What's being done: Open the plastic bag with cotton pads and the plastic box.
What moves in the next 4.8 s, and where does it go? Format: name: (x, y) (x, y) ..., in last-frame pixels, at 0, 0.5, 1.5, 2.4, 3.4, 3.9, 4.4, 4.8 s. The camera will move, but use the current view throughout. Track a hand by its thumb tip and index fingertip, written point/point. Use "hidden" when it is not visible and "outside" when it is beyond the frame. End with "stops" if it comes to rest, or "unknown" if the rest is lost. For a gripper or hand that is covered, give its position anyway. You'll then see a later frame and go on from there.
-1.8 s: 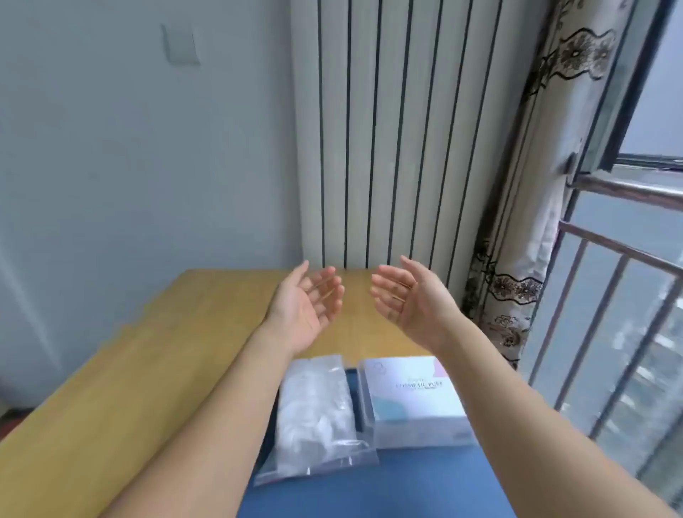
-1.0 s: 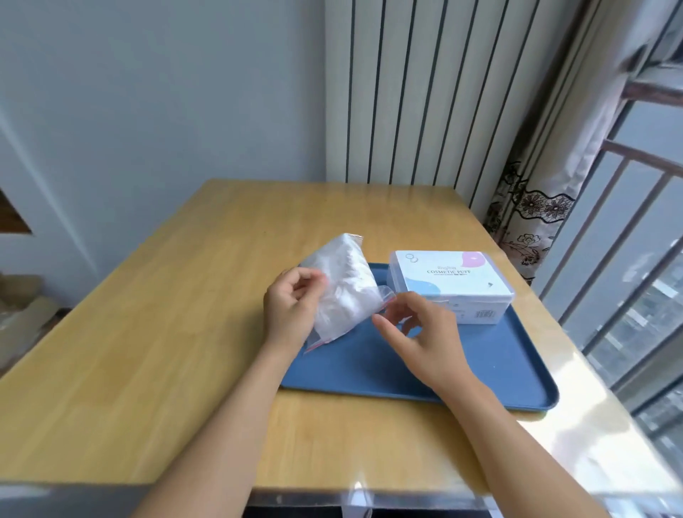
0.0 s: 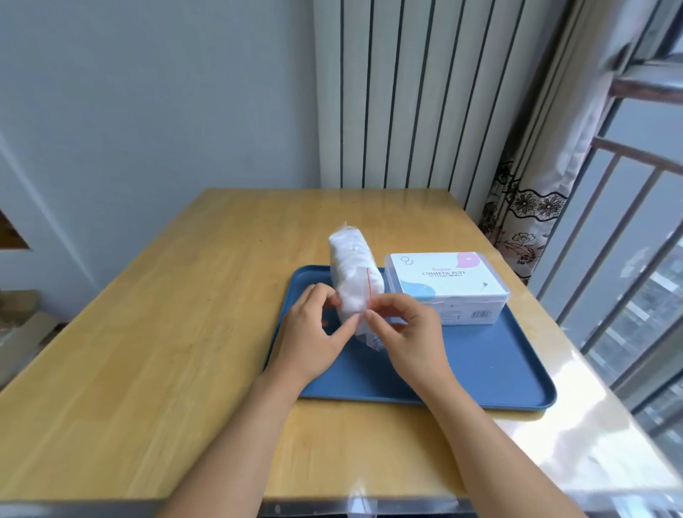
clear zip bag of cotton pads: (355, 276) (350, 275) (351, 276) (353, 281) (351, 286) (350, 287) (348, 292) (355, 292)
plastic box with hinged lid: (446, 286) (446, 286) (446, 286) (446, 286) (440, 305) (442, 310) (435, 299) (435, 299)
left hand: (360, 316)/(339, 309) (365, 326)/(355, 320) (325, 301)/(325, 310) (335, 319)/(343, 273) (347, 319)/(351, 287) (349, 322)/(348, 287) (355, 321)/(330, 277) (350, 319)/(338, 279)
right hand: (368, 312)/(369, 307) (365, 319)/(363, 326) (385, 310)/(382, 319) (372, 332)/(349, 327) (440, 329)/(436, 281) (452, 298)/(446, 273) (408, 303)/(422, 321) (393, 333)/(402, 348)

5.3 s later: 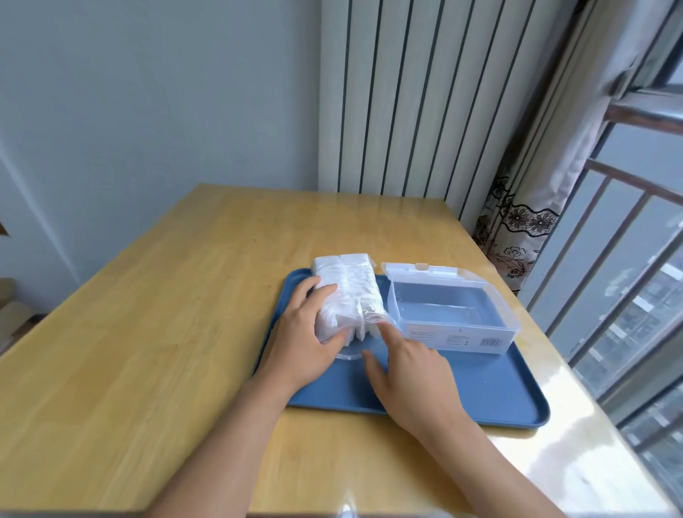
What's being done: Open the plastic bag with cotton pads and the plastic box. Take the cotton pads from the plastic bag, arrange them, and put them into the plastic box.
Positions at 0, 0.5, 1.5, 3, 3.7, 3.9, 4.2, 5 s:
clear zip bag of cotton pads: (350, 297) (349, 295) (340, 285) (329, 274) stops
stack of white cotton pads: hidden hidden (346, 316) (396, 273) (386, 270) (386, 268) (386, 271) (392, 277)
left hand: (346, 329)/(336, 287) (338, 324)/(337, 288) (333, 307)/(333, 288) (385, 279)/(397, 268) (378, 272)/(396, 266) (381, 272)/(398, 265) (372, 268)/(396, 269) (376, 271)/(400, 271)
right hand: (366, 345)/(372, 323) (404, 357)/(380, 326) (381, 345)/(370, 324) (391, 272)/(416, 249) (400, 268)/(409, 256) (394, 271)/(404, 265) (393, 273)/(388, 272) (408, 264)/(407, 263)

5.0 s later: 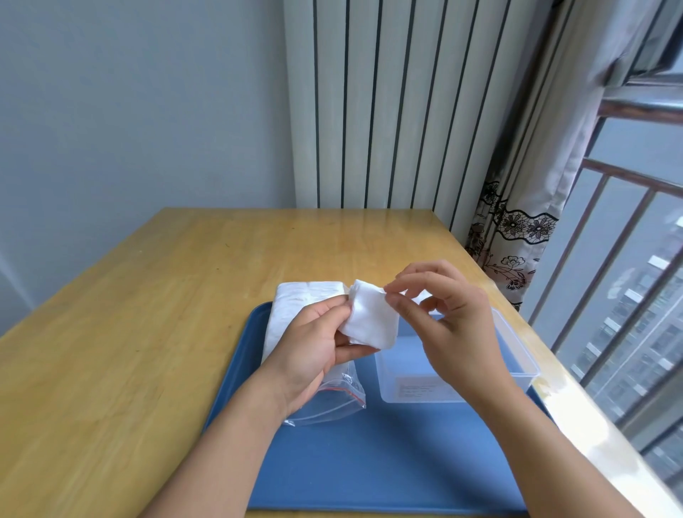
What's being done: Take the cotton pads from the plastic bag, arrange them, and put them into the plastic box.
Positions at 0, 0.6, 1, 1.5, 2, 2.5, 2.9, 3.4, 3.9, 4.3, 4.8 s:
stack of white cotton pads: (371, 314) (375, 319) (383, 327) (386, 323) (381, 322) (385, 326) (387, 324) (383, 323) (379, 325) (393, 334) (392, 337)
left hand: (352, 306)/(382, 304) (358, 306)/(385, 311) (364, 310)/(391, 317) (368, 310)/(395, 308) (361, 306)/(389, 308) (368, 310)/(398, 307) (368, 309)/(400, 310) (365, 306)/(395, 307) (358, 302)/(389, 307) (372, 314)/(398, 312) (372, 316)/(401, 326)
right hand: (390, 297)/(388, 296) (389, 300)/(389, 296) (387, 310)/(388, 309) (388, 305)/(386, 301) (391, 305)/(397, 307) (382, 308)/(396, 279) (384, 307)/(396, 283) (380, 311)/(384, 283) (384, 312)/(392, 305) (396, 318)/(404, 272) (387, 327)/(397, 276)

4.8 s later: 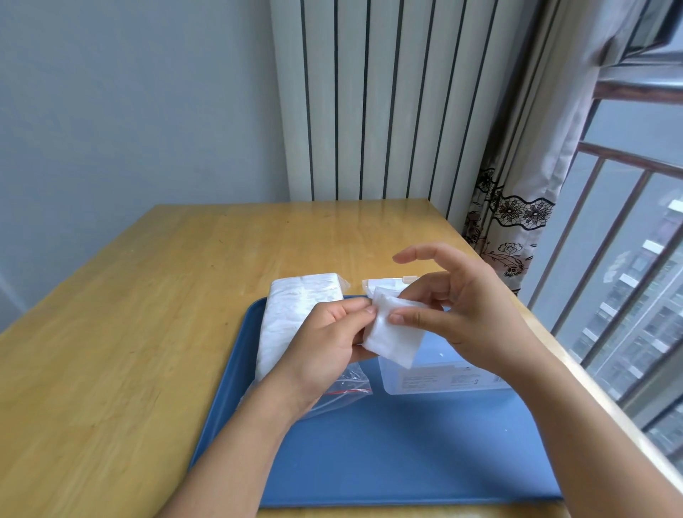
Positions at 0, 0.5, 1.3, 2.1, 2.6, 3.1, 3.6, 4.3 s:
clear zip bag of cotton pads: (288, 320) (288, 320) (288, 320) (288, 320) (295, 341) (303, 334) (299, 339) (290, 328)
stack of white cotton pads: (394, 328) (392, 307) (470, 326) (485, 323) (494, 321) stops
stack of white cotton pads: hidden hidden hidden hidden hidden hidden (317, 380) (377, 295)
left hand: (372, 307)/(402, 317) (379, 308)/(400, 312) (423, 357)/(408, 351) (429, 369)/(409, 357) (283, 290)/(273, 276) (288, 291)/(286, 273) (303, 291)/(286, 272) (419, 320)/(366, 231)
right hand: (388, 318)/(396, 265) (376, 295)/(378, 253) (470, 315)/(493, 323) (433, 286)/(450, 316) (318, 385)/(322, 405) (302, 382)/(307, 350) (310, 404)/(318, 363) (377, 315)/(370, 254)

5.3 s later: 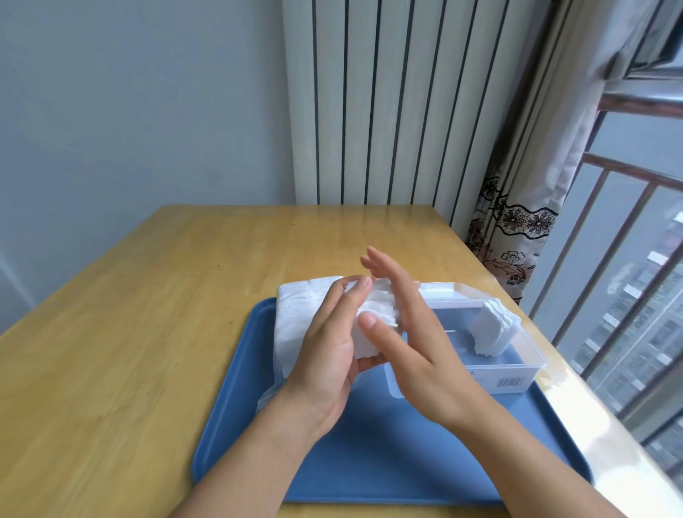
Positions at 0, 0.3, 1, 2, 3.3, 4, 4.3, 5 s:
stack of white cotton pads: (374, 313) (374, 318) (379, 322) (368, 308) (471, 288) (463, 337) (466, 338) hidden
left hand: (372, 287)/(396, 287) (383, 291)/(391, 285) (364, 277)/(397, 293) (389, 331)/(364, 285) (437, 358)/(424, 333) (433, 380)/(406, 386) (433, 378)/(406, 384) (435, 373)/(418, 371)
right hand: (360, 314)/(365, 256) (390, 284)/(372, 265) (365, 305)/(359, 263) (396, 284)/(359, 265) (474, 265)/(492, 250) (465, 317)/(485, 286) (462, 314)/(487, 283) (433, 307)/(459, 340)

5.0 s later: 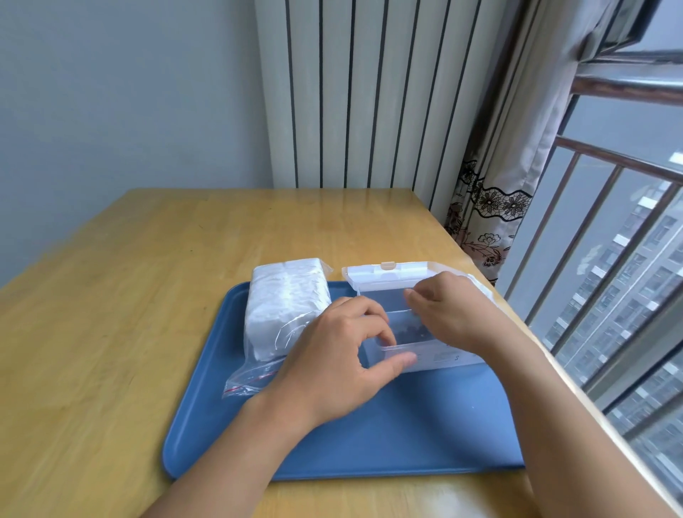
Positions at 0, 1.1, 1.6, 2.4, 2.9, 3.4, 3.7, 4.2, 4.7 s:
clear zip bag of cotton pads: (282, 315) (291, 319) (290, 319) (277, 305) (245, 289) stops
stack of white cotton pads: hidden hidden hidden (326, 334) (348, 272) (339, 274) (340, 275) (353, 274) (361, 272)
left hand: (409, 350)/(392, 348) (261, 273)/(266, 287) (256, 274)/(259, 291) (219, 266)/(227, 279) (369, 275)/(330, 223) (349, 284)/(337, 261) (354, 280)/(341, 243) (325, 260)/(361, 258) (334, 260)/(362, 256)
right hand: (408, 287)/(433, 318) (303, 344)/(304, 339) (293, 355)/(279, 323) (326, 357)/(335, 339) (347, 289)/(335, 252) (345, 297)/(352, 224) (345, 283)/(348, 249) (352, 278)/(361, 259) (365, 263)/(385, 226)

